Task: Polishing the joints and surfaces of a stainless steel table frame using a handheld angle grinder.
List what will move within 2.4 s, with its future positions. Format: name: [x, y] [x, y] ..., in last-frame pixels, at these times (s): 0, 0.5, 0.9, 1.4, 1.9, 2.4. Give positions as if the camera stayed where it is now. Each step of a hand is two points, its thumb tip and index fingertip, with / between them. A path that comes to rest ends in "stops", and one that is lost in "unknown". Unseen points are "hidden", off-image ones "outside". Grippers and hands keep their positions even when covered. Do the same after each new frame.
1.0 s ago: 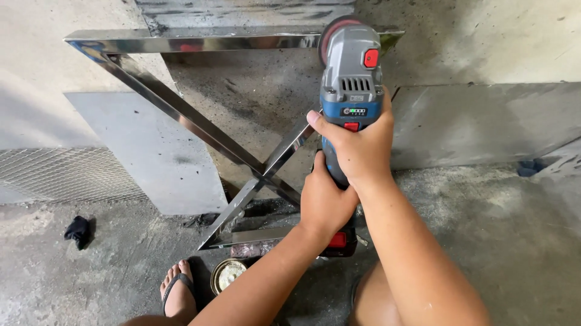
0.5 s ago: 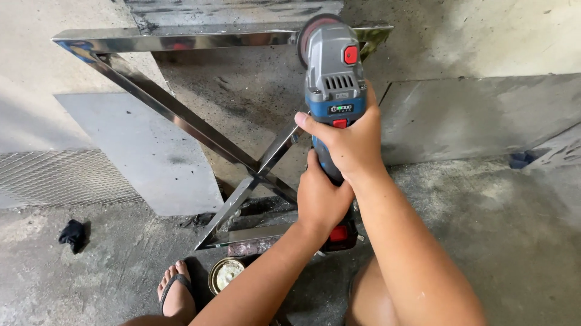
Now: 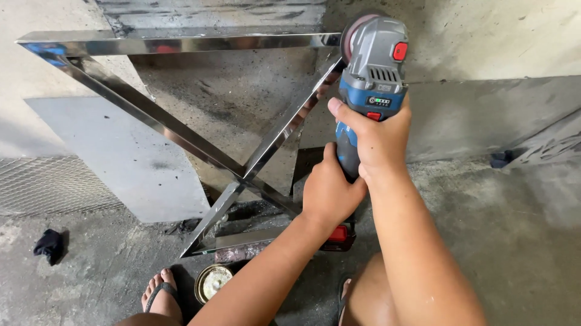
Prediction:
left hand: [370, 167]/[338, 151] [367, 173]/[332, 153] [325, 181]/[296, 164] [321, 183]/[292, 166] [320, 180]/[287, 164] [319, 175]/[293, 161]
right hand: [330, 98]/[366, 88] [321, 102]/[367, 80] [273, 128]/[312, 94] [270, 127]/[309, 95] [262, 127]/[304, 90] [255, 117]/[301, 77]

